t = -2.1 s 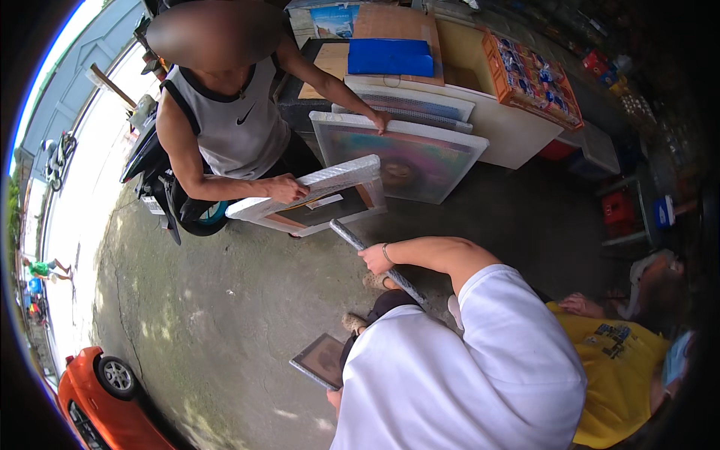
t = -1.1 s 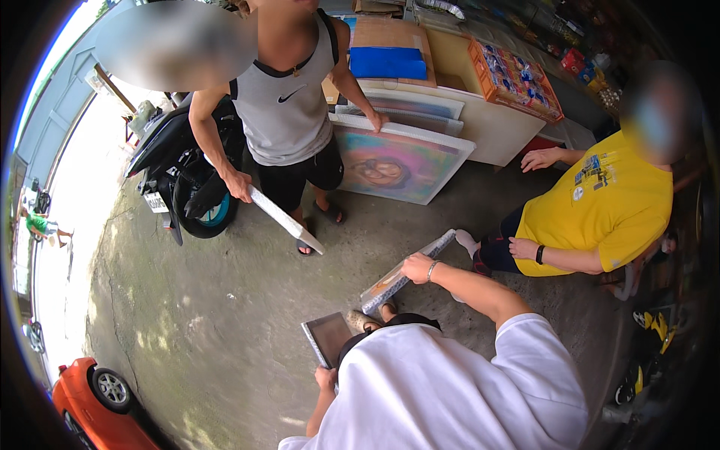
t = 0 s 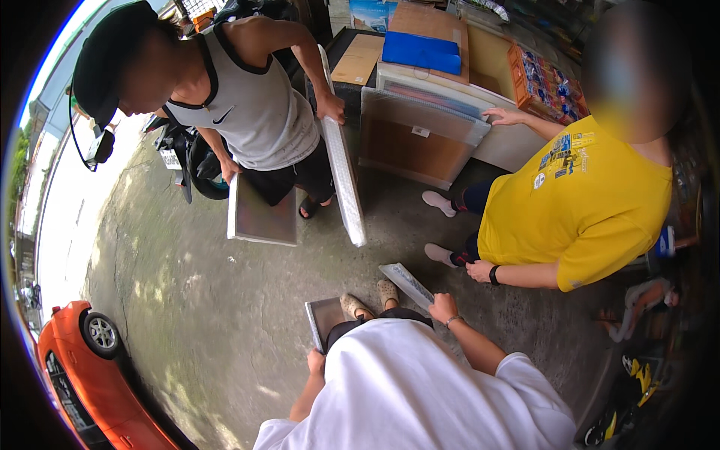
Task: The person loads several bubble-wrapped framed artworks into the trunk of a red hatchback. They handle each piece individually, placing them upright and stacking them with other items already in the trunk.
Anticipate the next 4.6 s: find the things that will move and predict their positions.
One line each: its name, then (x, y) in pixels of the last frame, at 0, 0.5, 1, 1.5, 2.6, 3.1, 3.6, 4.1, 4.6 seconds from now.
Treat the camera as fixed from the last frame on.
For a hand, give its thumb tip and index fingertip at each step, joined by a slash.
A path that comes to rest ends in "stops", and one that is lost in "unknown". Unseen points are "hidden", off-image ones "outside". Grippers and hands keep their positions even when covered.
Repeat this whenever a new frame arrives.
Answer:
small bubble-wrapped frame: (325, 319) (337, 317) (335, 320) (335, 328) (317, 309) (281, 299) (273, 301) (284, 276) (289, 273)
medium bubble-wrapped frame: (409, 288) (415, 281) (414, 275) (414, 272) (386, 243) (301, 200) (241, 183) (232, 186) (232, 182)
left hand: (325, 351)/(319, 348) (334, 350)/(330, 347) (337, 355)/(335, 354) (344, 361)/(341, 360) (334, 333)/(329, 333) (305, 317)/(299, 319) (296, 293)/(295, 302) (300, 256)/(304, 263) (305, 253)/(310, 259)
right hand: (433, 305)/(435, 302) (436, 303)/(439, 300) (434, 293)/(437, 291) (433, 292)/(437, 288) (408, 250)/(412, 244) (310, 180)/(307, 179) (243, 157)/(240, 157) (226, 160)/(221, 160) (222, 157)/(216, 158)

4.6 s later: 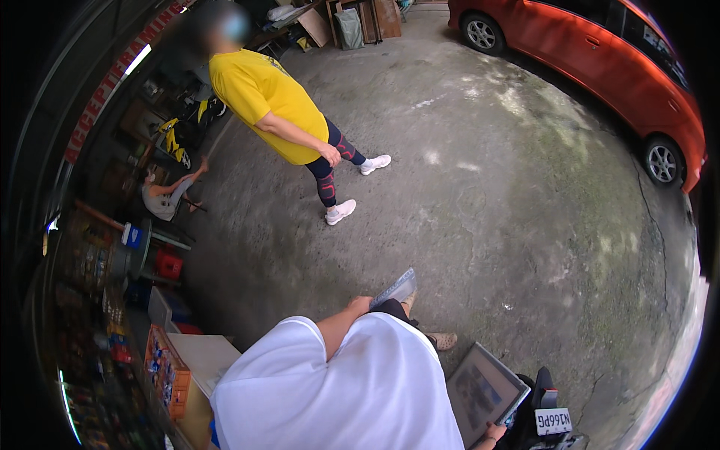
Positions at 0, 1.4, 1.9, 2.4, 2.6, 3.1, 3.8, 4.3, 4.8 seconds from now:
small bubble-wrapped frame: (396, 290) (461, 264) (492, 246) (490, 246) (494, 248) (521, 257) (570, 239) (578, 244) (613, 240)
left hand: (374, 307)/(374, 302) (430, 267)/(434, 262) (466, 242)/(473, 237) (469, 251)/(468, 244) (469, 259)/(467, 252) (501, 270)/(496, 262) (563, 246)/(564, 240) (579, 248)/(575, 245) (607, 250)/(605, 243)

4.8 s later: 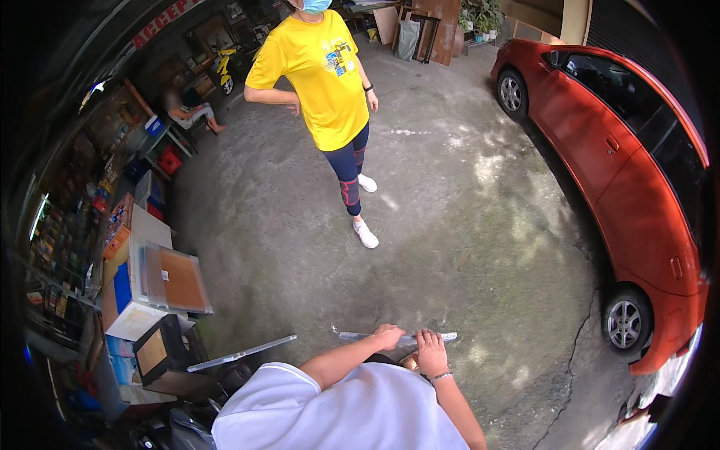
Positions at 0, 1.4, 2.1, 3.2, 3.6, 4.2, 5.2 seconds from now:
small bubble-wrapped frame: (403, 339) outside outside outside outside outside outside
left hand: (393, 342)/(402, 336) (389, 400)/(383, 399) (463, 412)/(459, 408) (551, 419)/(546, 417) (552, 443)/(547, 441) (570, 440)/(566, 438) (599, 432)/(594, 432)
right hand: (415, 353)/(421, 333) outside outside outside outside outside unknown

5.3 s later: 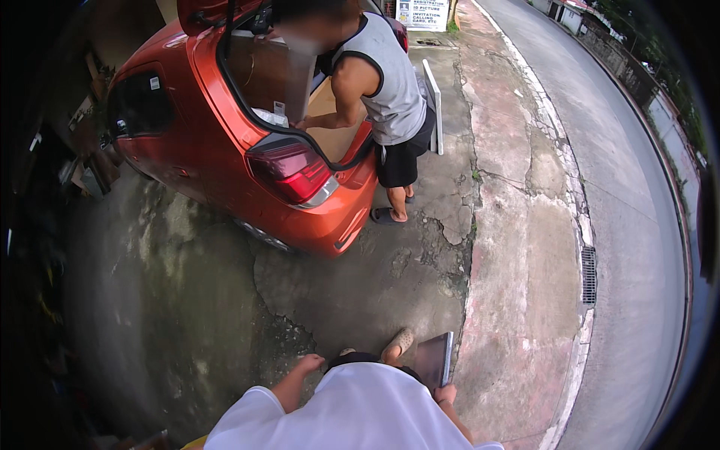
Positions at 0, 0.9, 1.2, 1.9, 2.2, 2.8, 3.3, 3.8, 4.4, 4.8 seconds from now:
small bubble-wrapped frame: (434, 360) (478, 316) (488, 303) (502, 250) (503, 228) (482, 217) (473, 218) (473, 205) (457, 214) (443, 216)
large bubble-wrapped colorful painting: (271, 73) (271, 73) (271, 73) (271, 73) (271, 73) (271, 73) (272, 67) (269, 85) (281, 60) (288, 58)
left hand: (324, 359)/(322, 361) (369, 316)/(367, 321) (397, 249)/(395, 253) (419, 287)/(418, 292) (423, 290)/(426, 296) (363, 162)/(360, 161) (279, 47)/(246, 65) (262, 62)/(233, 70) (303, 57)/(282, 52) (297, 62)/(283, 52)
right hand: (437, 388)/(441, 387) (487, 337)/(487, 336) (493, 324)/(494, 324) (518, 264)/(518, 263) (522, 237)/(519, 237) (499, 225)/(502, 224) (491, 229)/(494, 229) (493, 209)/(493, 211) (488, 217)/(489, 219) (478, 218)/(477, 218)

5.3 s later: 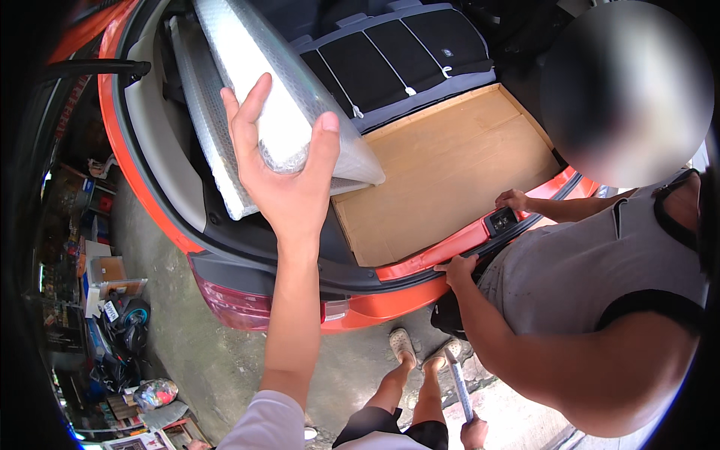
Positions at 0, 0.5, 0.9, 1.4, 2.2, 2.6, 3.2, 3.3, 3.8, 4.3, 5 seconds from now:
small bubble-wrapped frame: (459, 386) (461, 381) (462, 384) (466, 388) (471, 397) (473, 397) (474, 400) (477, 400) (493, 393) stops
large bubble-wrapped colorful painting: (283, 101) (430, 97) stops
left hand: (332, 122)/(267, 86) (387, 239)/(386, 229) (318, 230)/(316, 219) (379, 259)/(384, 259) (378, 292)/(381, 291) (377, 265)/(377, 260) (392, 315)/(403, 315) (392, 331)/(403, 330) (391, 364)/(400, 364) (401, 356)/(394, 347) (410, 337)/(400, 323)
right hand: (468, 425)/(473, 413) (470, 425)/(476, 410) (472, 422)/(476, 408) (474, 427)/(479, 413) (484, 431)/(487, 423) (484, 432)/(487, 425) (491, 431)/(493, 426) (493, 430)/(494, 424) (510, 418)/(509, 411) (516, 414)/(515, 406) (519, 418)/(519, 413)

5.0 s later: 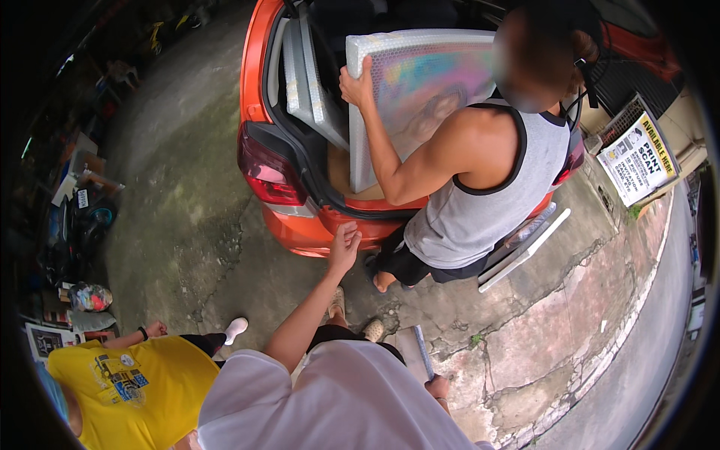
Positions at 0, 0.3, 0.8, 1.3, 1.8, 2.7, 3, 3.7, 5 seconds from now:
left hand: (359, 232)/(355, 223) (355, 196)/(350, 186) (357, 291)/(356, 291) (341, 294)/(337, 295) (338, 307)/(337, 310) (321, 336)/(320, 341) (318, 347)/(316, 352) (317, 356)/(316, 362) (347, 125)/(333, 97)

